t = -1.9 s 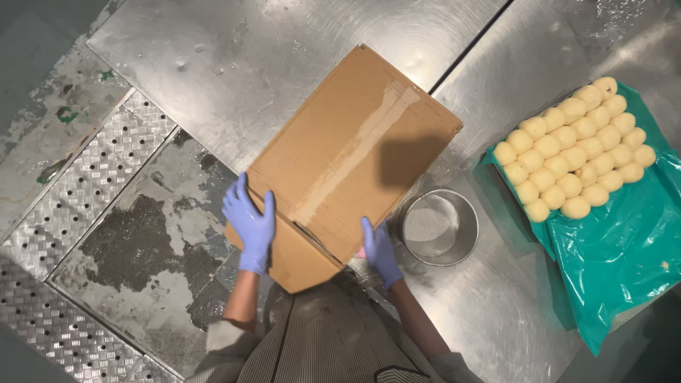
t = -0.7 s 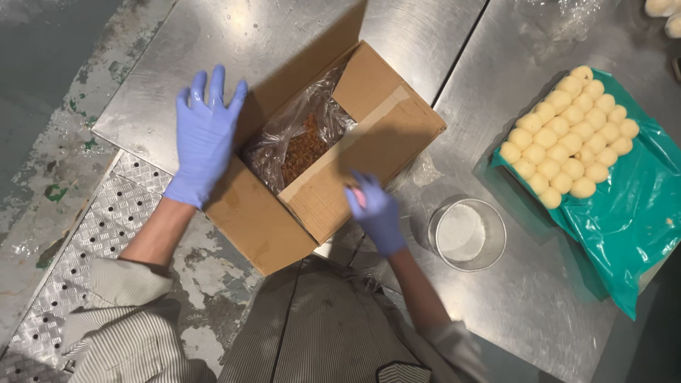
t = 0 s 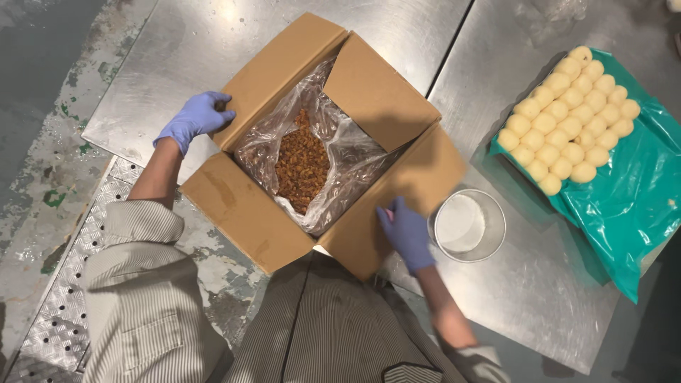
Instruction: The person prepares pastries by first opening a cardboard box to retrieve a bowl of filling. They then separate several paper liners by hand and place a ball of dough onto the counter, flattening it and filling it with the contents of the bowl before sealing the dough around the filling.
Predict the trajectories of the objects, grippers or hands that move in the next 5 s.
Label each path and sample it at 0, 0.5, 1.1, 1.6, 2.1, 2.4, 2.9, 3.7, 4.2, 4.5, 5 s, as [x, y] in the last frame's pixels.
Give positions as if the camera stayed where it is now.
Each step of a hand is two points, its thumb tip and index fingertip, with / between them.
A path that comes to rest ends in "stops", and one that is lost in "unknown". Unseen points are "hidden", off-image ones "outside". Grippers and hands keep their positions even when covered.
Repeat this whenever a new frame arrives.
cardboard box: [325, 147] [310, 134] [303, 155] [315, 180] [343, 213] stops
round metal tin: [469, 224] [469, 224] [469, 224] [442, 259] [318, 286] [257, 287] [228, 280] [230, 279] [236, 272] [239, 271] [246, 274]
pink cloth: [387, 215] [397, 247] hidden hidden [469, 256] [451, 277] stops
left hand: [233, 111]/[228, 95] [319, 232]/[316, 198] [362, 233]/[364, 208] [368, 238]/[377, 217] [284, 286]/[272, 260] [232, 303]/[224, 280] [226, 292]/[216, 274] [230, 284]/[220, 266] [231, 282]/[221, 265] [234, 280]/[220, 265] [253, 268]/[230, 258]
right hand: [380, 209]/[393, 207] [406, 220]/[399, 239] [484, 242]/[486, 255] [478, 244]/[471, 247] [485, 234]/[473, 243] [508, 237]/[510, 228] [320, 187]/[325, 170] [325, 196]/[335, 197] [322, 204]/[326, 209] [327, 199]/[321, 205] [331, 153]/[325, 168]

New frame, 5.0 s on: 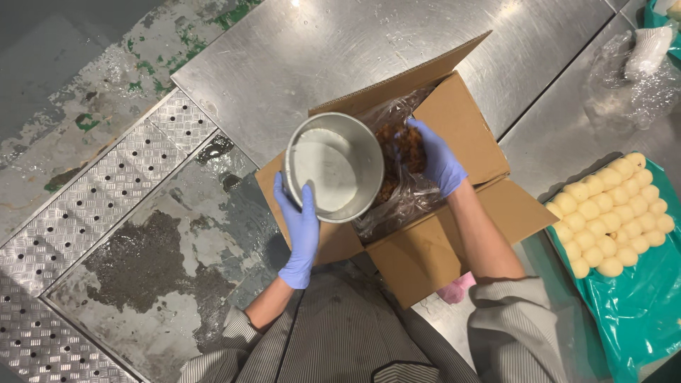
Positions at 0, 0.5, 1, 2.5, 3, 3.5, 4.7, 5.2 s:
cardboard box: [404, 170] [404, 170] [404, 170] [404, 170] [395, 183] [344, 138] stops
round metal tin: [334, 167] [349, 161] [336, 152] [348, 159] [296, 185] [356, 211] [357, 264] [367, 230]
pink cloth: [456, 288] [456, 288] [456, 288] [456, 288] [456, 288] [456, 288] [445, 181] [420, 158]
first handful of raisins: [406, 149] [342, 170] [335, 159] [355, 166] [341, 188] [399, 223] [382, 263] [389, 222]
left hand: [307, 186]/[281, 175] [316, 176]/[300, 164] [294, 174]/[287, 161] [305, 176]/[303, 162] [262, 211]/[257, 193] [326, 201]/[334, 196] [342, 255]/[330, 245] [353, 217]/[349, 208]
right hand: [410, 122]/[397, 133] [394, 127]/[378, 129] [364, 180]/[365, 168] [488, 146]/[476, 126] [454, 255]/[466, 243] [431, 249]/[451, 245] [448, 205]/[462, 194] [495, 173]/[505, 167]

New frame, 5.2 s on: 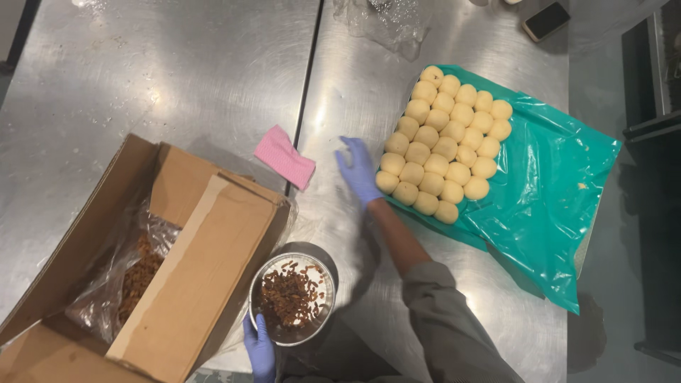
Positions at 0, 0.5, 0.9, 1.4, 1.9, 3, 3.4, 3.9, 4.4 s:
round metal tin: [293, 299] [297, 313] stops
first handful of raisins: [289, 296] hidden hidden hidden hidden [310, 353] stops
tall stack of white paper liners: hidden outside outside outside [409, 81] [381, 116] [399, 65] hidden hidden
short stack of white paper liners: hidden hidden hidden hidden hidden [321, 317] [349, 276] [344, 243] [345, 238]
left hand: [260, 317]/[254, 306] [376, 216]/[366, 185] [367, 184]/[363, 169] [371, 191]/[363, 175] [378, 111]/[354, 83] [310, 324]/[313, 306] [352, 281]/[343, 270] [348, 252]/[344, 247] [352, 245]/[345, 242]
right hand: [337, 153]/[341, 138] [401, 19]/[409, 3] outside outside [402, 139]/[416, 106] [368, 131]/[378, 117] [398, 256]/[389, 249] [432, 315]/[421, 311] [433, 314]/[422, 310]

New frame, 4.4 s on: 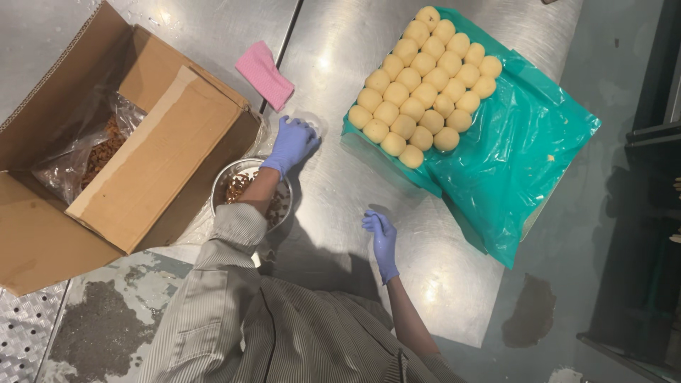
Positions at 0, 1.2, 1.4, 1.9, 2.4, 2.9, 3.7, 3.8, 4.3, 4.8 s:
short stack of white paper liners: [305, 126] [302, 141] stops
thin bunch of white paper liners: hidden [333, 237] [339, 246] [334, 252] [332, 252] [332, 240] [296, 228] [298, 227] [340, 227] [354, 221]
white paper liner: hidden hidden hidden hidden hidden hidden hidden hidden [306, 225] [288, 170]
left hand: [315, 141]/[309, 138] [315, 227]/[332, 213] [318, 235]/[343, 225] [314, 234]/[343, 232] [315, 235]/[340, 229] [333, 258]/[340, 224] [290, 223]/[297, 207] [294, 224]/[303, 210] [308, 205]/[313, 195] [338, 223]/[338, 196]
right hand: [376, 217]/[368, 214] [350, 260]/[358, 256] [327, 271]/[334, 258] [325, 284]/[324, 270] [326, 276]/[324, 263] [330, 255]/[334, 249] [284, 255]/[287, 241] [289, 249]/[291, 243] [339, 232]/[339, 230] [352, 222]/[349, 216]

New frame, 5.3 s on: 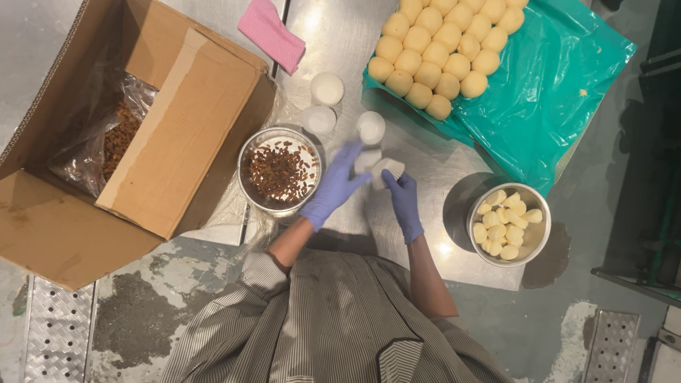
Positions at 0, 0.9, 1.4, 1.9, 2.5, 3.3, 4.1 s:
thin bunch of white paper liners: [387, 172] [387, 179] [388, 181] [369, 157] [348, 149] [391, 160] [383, 168]
white paper liner: [366, 162] [367, 145] stops
white paper liner: hidden hidden hidden [411, 163] [404, 149] [414, 133] [414, 133]
left hand: [373, 182]/[363, 139] [362, 161]/[351, 132] [373, 182]/[374, 155] [366, 165]/[365, 146] [346, 149]/[347, 134] [354, 150]/[330, 116] [374, 181]/[381, 149]
right hand: [385, 174]/[381, 171] [386, 173]/[381, 173] [386, 176]/[379, 176] [358, 177]/[361, 164] [375, 173]/[400, 153] [389, 161]/[387, 155] [383, 167]/[379, 165]

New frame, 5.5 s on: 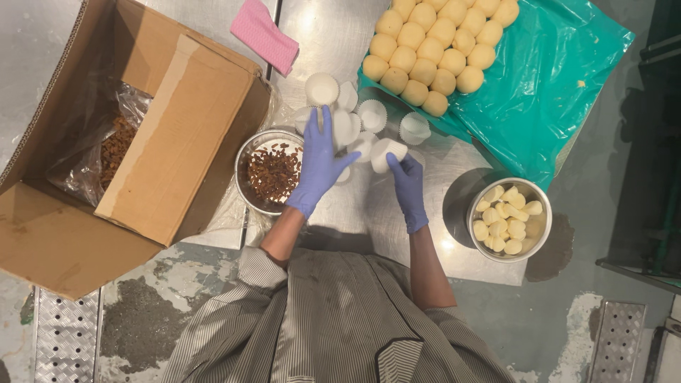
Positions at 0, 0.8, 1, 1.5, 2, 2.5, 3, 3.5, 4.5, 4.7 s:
thin bunch of white paper liners: [387, 154] [391, 159] [396, 151] [401, 145] [407, 163] stops
left hand: [357, 151]/[339, 113] [349, 148]/[340, 124] [329, 127]/[321, 99] [329, 112]/[326, 99] [341, 124]/[330, 118] [323, 96]/[310, 103] [335, 100]/[311, 104] [331, 92]/[308, 92] [363, 160]/[379, 132] [395, 198]/[400, 173]
right hand: [390, 156]/[385, 149] [391, 155]/[388, 150] [391, 145]/[392, 144] [396, 136]/[402, 144] [419, 158]/[415, 155] [403, 166]/[396, 163] [418, 190]/[410, 188] [419, 216]/[413, 211] [469, 97]/[469, 105] [447, 67]/[456, 78]

